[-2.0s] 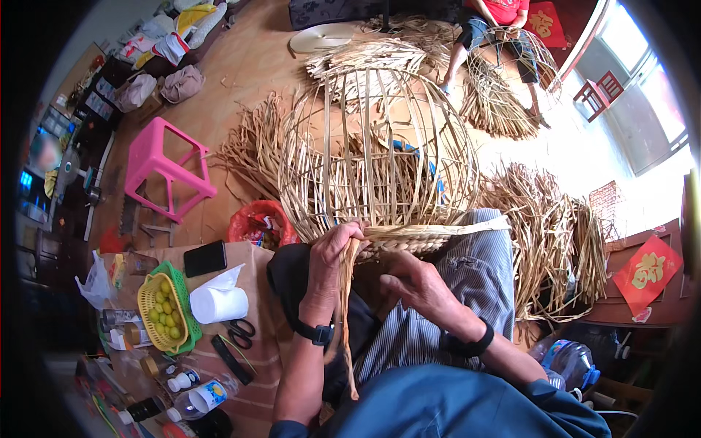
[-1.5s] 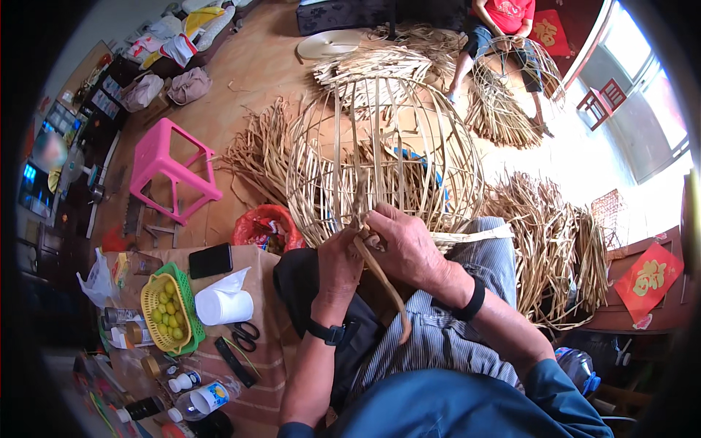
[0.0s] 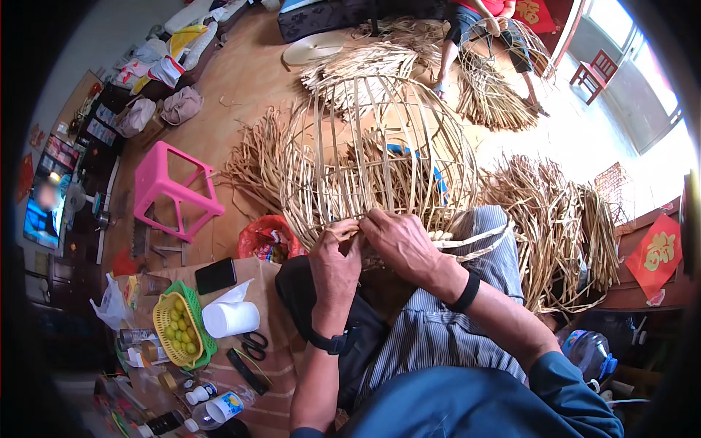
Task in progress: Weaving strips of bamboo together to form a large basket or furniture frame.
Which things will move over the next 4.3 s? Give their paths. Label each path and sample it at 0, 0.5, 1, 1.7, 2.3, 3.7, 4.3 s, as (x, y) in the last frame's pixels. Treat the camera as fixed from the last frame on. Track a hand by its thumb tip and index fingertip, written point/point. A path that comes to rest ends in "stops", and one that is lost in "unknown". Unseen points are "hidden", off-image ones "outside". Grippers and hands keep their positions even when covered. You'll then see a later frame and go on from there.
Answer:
round bamboo basket frame: (379, 169) (379, 167) (380, 169) (382, 168) (384, 167) (392, 174) (397, 174)
flat tan weaving strip: (355, 227) (352, 227) (340, 223) (382, 218) (394, 240) hidden hidden
left hand: (357, 234)/(352, 223) (366, 228)/(362, 224) (300, 227)/(298, 222) (366, 236)/(361, 227) (366, 237)/(362, 231) (335, 227)/(330, 228) (333, 224)/(329, 228)
right hand: (372, 240)/(373, 229) (383, 241)/(384, 228) (384, 236)/(394, 224) (387, 227)/(399, 220) (408, 242)/(411, 255) (523, 324)/(525, 322) (521, 305)/(516, 305)

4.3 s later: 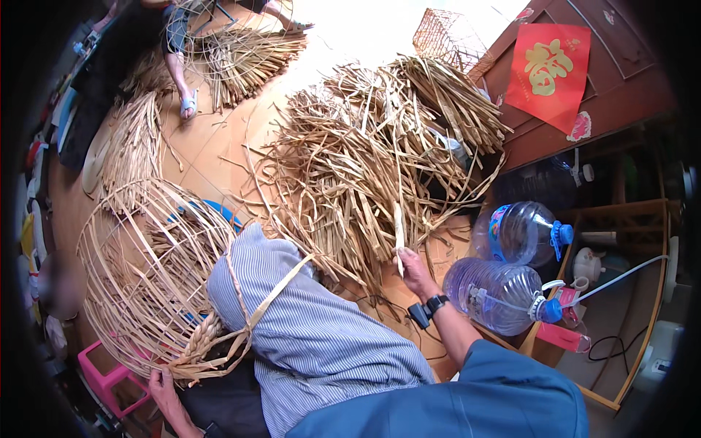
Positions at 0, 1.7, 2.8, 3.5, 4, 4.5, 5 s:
bunch of long pale strips: (399, 221) (312, 273) (154, 249) (194, 294) (210, 301) (215, 298) (232, 298)
left hand: (162, 366)/(166, 364) (289, 365)/(301, 351) (145, 384)/(154, 377) (188, 382)/(204, 376) (201, 372)/(223, 369) (210, 359)/(229, 358) (244, 356)/(259, 351)
right hand: (398, 250)/(393, 252) (311, 327)/(300, 326) (403, 213)/(406, 211) (398, 213)/(404, 208) (418, 213)/(423, 215) (492, 220)/(478, 216) (353, 296)/(341, 288)

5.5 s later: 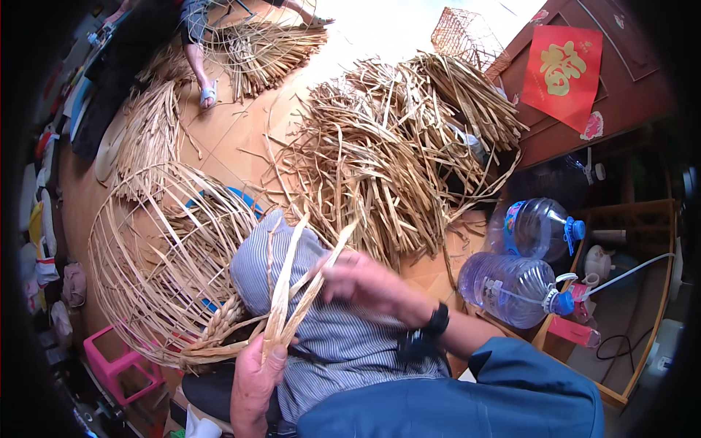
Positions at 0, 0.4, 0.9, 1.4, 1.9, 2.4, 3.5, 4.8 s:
bunch of long pale strips: (287, 290) (149, 276) (168, 280) (171, 278) (182, 272) (197, 272) (299, 269) (355, 298)
left hand: (280, 342)/(290, 341) (151, 371)/(155, 348) (177, 392)/(174, 368) (177, 386)/(172, 364) (184, 377)/(182, 357) (198, 368)/(204, 345) (311, 330)/(314, 326) (302, 393)/(307, 382)
right hand: (328, 268)/(316, 268) (344, 255)/(353, 250) (347, 242)/(349, 239) (406, 169)/(404, 178) (463, 146)/(449, 142) (423, 208)/(420, 214) (315, 343)/(310, 330) (418, 172)/(413, 176)

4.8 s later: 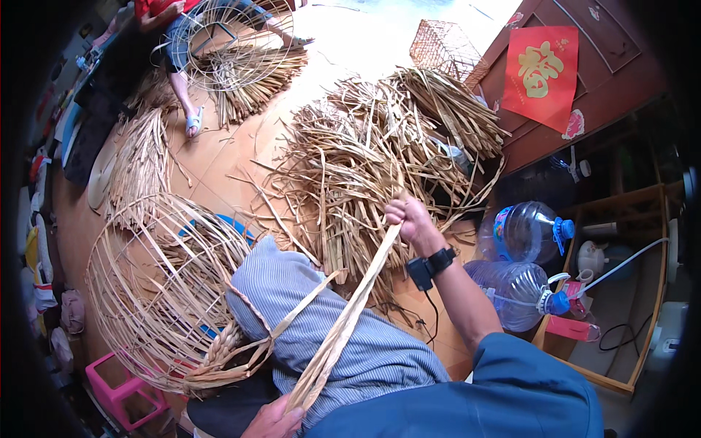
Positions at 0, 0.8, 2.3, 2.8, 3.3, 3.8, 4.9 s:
bunch of long pale strips: (348, 318) (161, 306) (198, 282) (208, 275) (210, 278) (206, 289) (202, 314)
left hand: (304, 412)/(309, 401) (203, 400)/(209, 395) (227, 380)/(236, 385) (230, 365)/(241, 379) (228, 358)/(241, 378) (231, 375)/(244, 389) (230, 399)/(245, 407)
right hand: (403, 190)/(398, 193) (380, 219)/(395, 209) (423, 172)/(419, 169) (394, 180)/(394, 173) (375, 204)/(384, 189) (393, 176)/(393, 168) (386, 204)/(390, 199)

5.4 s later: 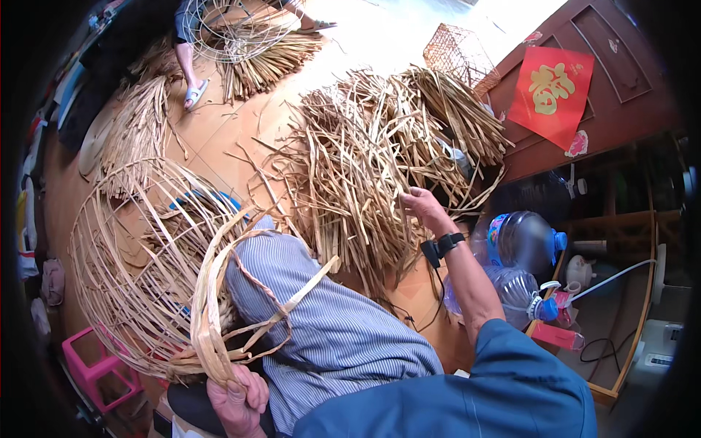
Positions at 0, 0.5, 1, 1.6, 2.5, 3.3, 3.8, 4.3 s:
bunch of long pale strips: (208, 290) (214, 287) (227, 277) (227, 278) (219, 288) (213, 314) (221, 309) (237, 299)
handful of brown strip scraps: hidden hidden hidden hidden (403, 259) (449, 229) (452, 164) hidden
left hand: (231, 383)/(244, 387) (235, 380)/(244, 380) (245, 368)/(252, 368) (248, 371)/(262, 374) (241, 376)/(258, 375) (235, 397)/(256, 391) (246, 393)/(263, 388) (261, 382)/(271, 381)
right hand: (401, 192)/(397, 194) (411, 236)/(418, 235) (396, 297)/(396, 294) (358, 287)/(361, 284) (405, 283)/(409, 287) (456, 272)/(446, 273) (450, 188)/(436, 197) (369, 229)/(371, 233)

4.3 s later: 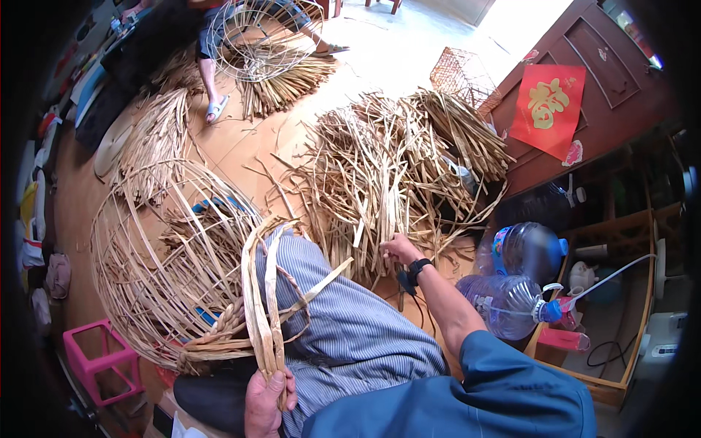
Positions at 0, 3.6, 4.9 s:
bunch of long pale strips: (259, 290) (65, 319) hidden
left hand: (276, 370)/(285, 372) (82, 321)/(77, 317) (97, 339)/(96, 332)

